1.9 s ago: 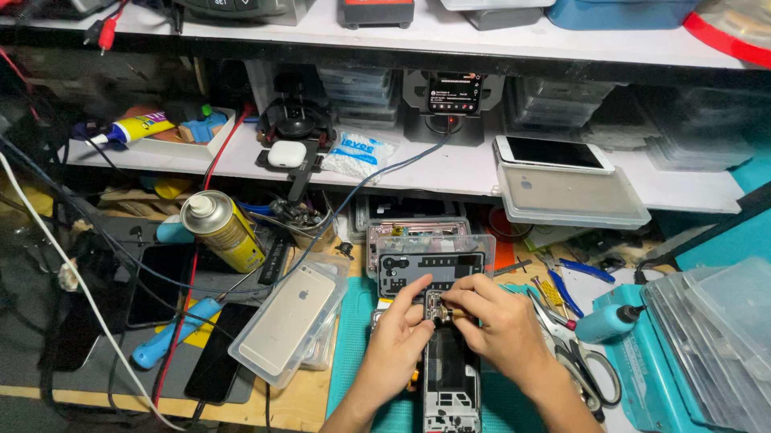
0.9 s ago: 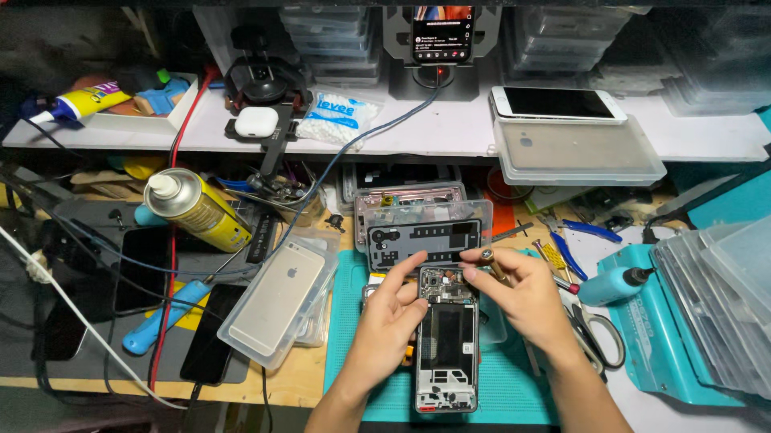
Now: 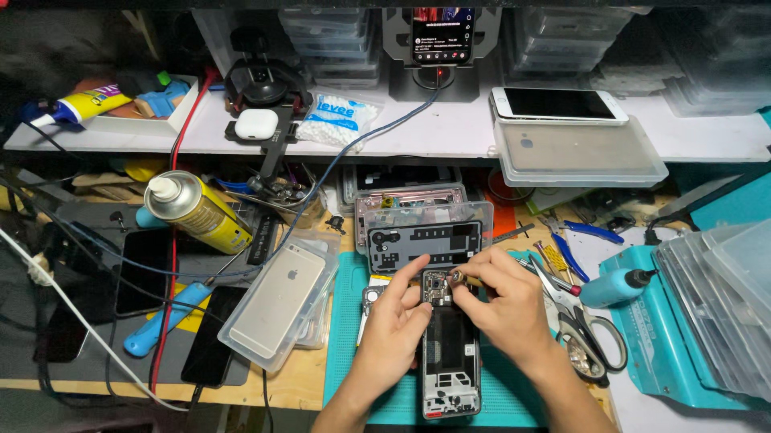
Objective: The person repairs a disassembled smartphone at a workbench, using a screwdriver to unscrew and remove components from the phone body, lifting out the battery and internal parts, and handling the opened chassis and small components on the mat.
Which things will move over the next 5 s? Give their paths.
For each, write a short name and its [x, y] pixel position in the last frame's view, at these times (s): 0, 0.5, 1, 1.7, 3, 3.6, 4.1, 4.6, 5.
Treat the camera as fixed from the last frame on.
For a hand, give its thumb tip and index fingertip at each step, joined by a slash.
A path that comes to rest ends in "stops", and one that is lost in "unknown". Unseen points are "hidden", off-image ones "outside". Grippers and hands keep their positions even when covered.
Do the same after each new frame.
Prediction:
brass precision screwdriver: [469, 280] [493, 279] [482, 285] [469, 288] [476, 276] [476, 276] [480, 270] stops
right hand: [455, 282]/[458, 268] [472, 282]/[473, 274] [463, 285]/[456, 275] [457, 294]/[454, 280] [455, 287]/[456, 273] [457, 288]/[456, 274] [456, 292]/[457, 269] [460, 278]/[455, 275] [462, 280]/[456, 275]

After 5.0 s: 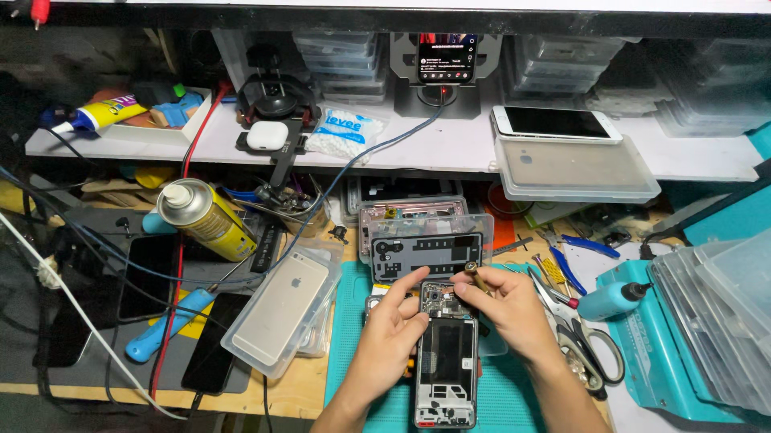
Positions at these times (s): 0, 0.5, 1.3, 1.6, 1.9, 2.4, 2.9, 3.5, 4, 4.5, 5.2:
brass precision screwdriver: [479, 279] [478, 282] [471, 293] [469, 297] [467, 298] [470, 294] [476, 295] [477, 294] [479, 287] [478, 288] [474, 284]
left hand: [427, 316]/[429, 271] [426, 317]/[429, 273] [434, 306]/[428, 284] [433, 302]/[426, 286] [430, 302]/[424, 287] [431, 306]/[424, 291] [434, 306]/[432, 291] [433, 306]/[431, 295] [440, 324]/[436, 280] [440, 327]/[439, 287] [431, 318]/[426, 275]
right hand: [463, 290]/[456, 285] [456, 289]/[452, 283] [447, 296]/[448, 294] [447, 300]/[447, 296] [446, 304]/[443, 295] [444, 304]/[443, 297] [448, 308]/[447, 299] [447, 307]/[447, 298] [449, 301]/[450, 288] [445, 299]/[446, 290] [448, 293]/[445, 279]

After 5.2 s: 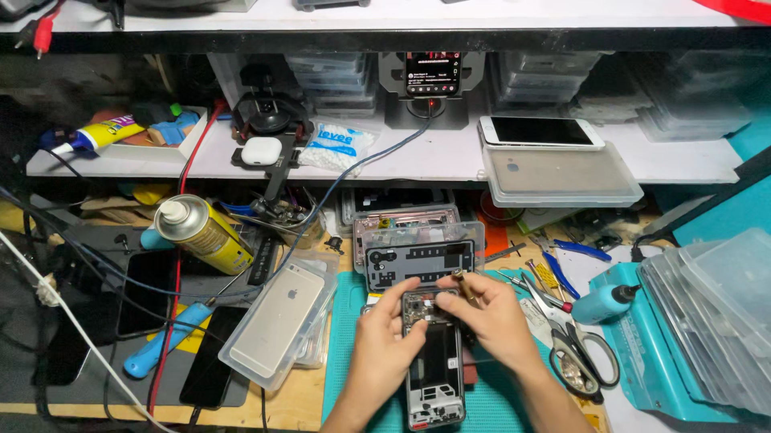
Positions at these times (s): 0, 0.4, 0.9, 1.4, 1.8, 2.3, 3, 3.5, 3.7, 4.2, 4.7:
opened smartphone chassis: [432, 358] [387, 330] [384, 334] [391, 338] [406, 343] [423, 349] [428, 355] [430, 357] [431, 359] [434, 361] [437, 362]
brass precision screwdriver: [466, 289] [504, 295] [478, 297] [471, 296] [484, 290] [472, 305] [473, 300] [454, 304] stops
left hand: [425, 323]/[419, 281] [374, 291]/[361, 254] [373, 295]/[359, 258] [380, 300]/[367, 260] [401, 312]/[388, 262] [419, 323]/[409, 267] [424, 329]/[415, 271] [428, 331]/[419, 275] [430, 328]/[419, 277] [429, 309]/[422, 279] [431, 308]/[427, 289]
right hand: [441, 298]/[438, 285] [486, 301]/[504, 303] [471, 303]/[477, 300] [468, 301]/[472, 297] [472, 298]/[477, 288] [466, 312]/[461, 296] [456, 308]/[453, 295] [443, 311]/[440, 297] stops

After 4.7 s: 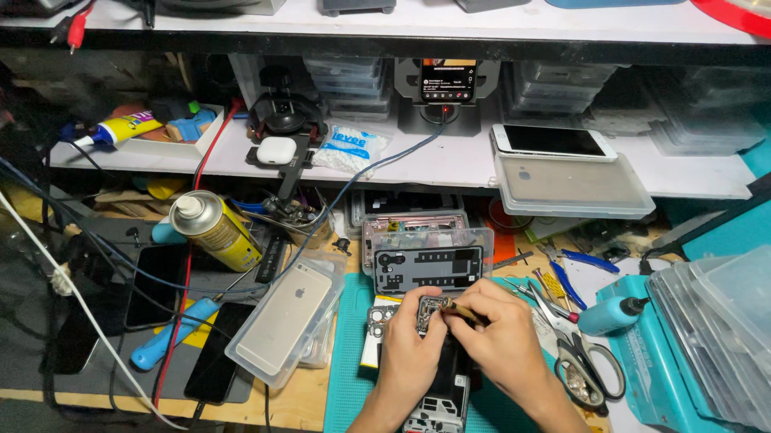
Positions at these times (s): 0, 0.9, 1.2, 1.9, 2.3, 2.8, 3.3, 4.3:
opened smartphone chassis: [442, 367] [430, 364] [429, 361] [442, 335] [450, 341] [453, 341] [453, 341] [398, 302]
brass precision screwdriver: [463, 312] [470, 302] [465, 302] [492, 283] [493, 286] [498, 285] [498, 283] [514, 285]
left hand: [438, 313]/[435, 294] [425, 307]/[426, 295] [421, 305]/[424, 291] [437, 323]/[437, 292] [442, 331]/[447, 305] [446, 330]/[450, 304] [447, 331]/[451, 304] [384, 287]/[386, 265]
right hand: [450, 317]/[450, 305] [452, 307]/[454, 288] [449, 307]/[444, 293] [473, 284]/[465, 279] [466, 296]/[462, 280] [467, 292]/[465, 286] [467, 290]/[464, 285] [491, 289]/[485, 277]

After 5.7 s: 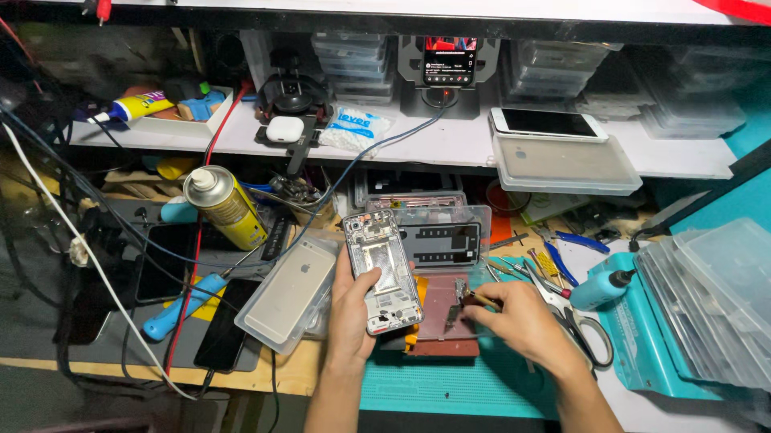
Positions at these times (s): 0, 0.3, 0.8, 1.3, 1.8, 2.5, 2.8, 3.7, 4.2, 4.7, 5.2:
opened smartphone chassis: [381, 272] [360, 264] [334, 267] [356, 273] [348, 273] [348, 286] [359, 284] [393, 268] [404, 260] [400, 262] [399, 264]
brass precision screwdriver: [483, 300] [471, 287] [430, 284] [445, 284] [453, 281] [424, 292] [409, 302] [490, 265] [460, 277] [455, 279] [480, 269]
yellow-edged phone battery: [376, 270] [376, 270] [376, 270] [376, 270] [376, 270] [381, 294] [383, 286] [433, 250] [395, 261] stops
black cover plate with orange flex cable: [404, 330] [404, 330] [391, 302] [406, 306] [407, 304] [418, 324] stops
small metallic phone component: [460, 292] [429, 308] hidden hidden hidden hidden hidden hidden hidden hidden hidden
left hand: [378, 270]/[372, 231] [352, 259]/[349, 224] [326, 263]/[317, 226] [350, 274]/[339, 234] [344, 277]/[331, 234] [341, 286]/[341, 251] [353, 285]/[356, 253] [372, 266]/[375, 233] [387, 265]/[385, 230] [391, 271]/[382, 230] [382, 269]/[378, 235]
right hand: [470, 313]/[483, 312] [453, 295]/[463, 291] [414, 294]/[428, 262] [428, 299]/[432, 280] [436, 296]/[456, 295] [401, 313]/[414, 285] [397, 330]/[400, 293] [468, 277]/[467, 264] [435, 287]/[434, 273] [433, 282]/[441, 271] [461, 268]/[456, 262]

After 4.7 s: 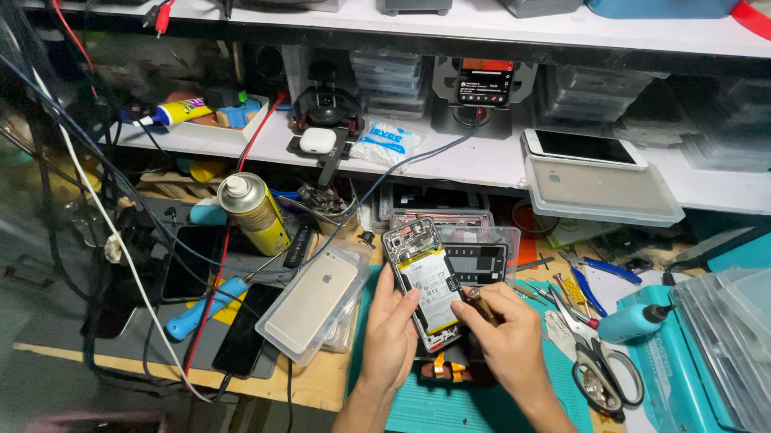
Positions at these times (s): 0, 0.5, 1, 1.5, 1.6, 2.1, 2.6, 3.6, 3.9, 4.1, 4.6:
opened smartphone chassis: [425, 284] [423, 286] [423, 287] [422, 291] [423, 291] [434, 295] [454, 310] [373, 281] [369, 282] [372, 284] [412, 292]
brass precision screwdriver: [481, 306] [507, 296] [490, 298] [481, 301] [479, 299] [485, 292] [505, 283] [492, 324] [456, 317] [448, 312] [449, 289]
yellow-edged phone battery: [431, 291] [428, 293] [428, 295] [426, 298] [426, 300] [437, 305] [455, 318] [376, 286] [373, 288] [375, 291] [414, 300]
black cover plate with orange flex cable: [454, 358] [454, 358] [454, 358] [454, 358] [454, 358] [454, 358] [456, 347] [458, 332] [446, 333] [440, 332] [444, 364]
left hand: [416, 293]/[409, 250] [406, 290]/[404, 254] [396, 281]/[404, 255] [394, 282]/[402, 255] [394, 280]/[404, 255] [429, 295]/[425, 261] [450, 308]/[450, 278] [366, 288]/[359, 253] [365, 293]/[353, 254] [365, 291]/[359, 256] [384, 286]/[413, 271]
right hand: [458, 307]/[466, 295] [488, 293]/[482, 286] [467, 307]/[460, 298] [461, 307]/[456, 308] [458, 310]/[454, 308] [462, 302]/[459, 296] [485, 288]/[482, 284] [475, 349]/[469, 323] [431, 340]/[456, 324] [427, 325]/[448, 311] [424, 304]/[435, 269]

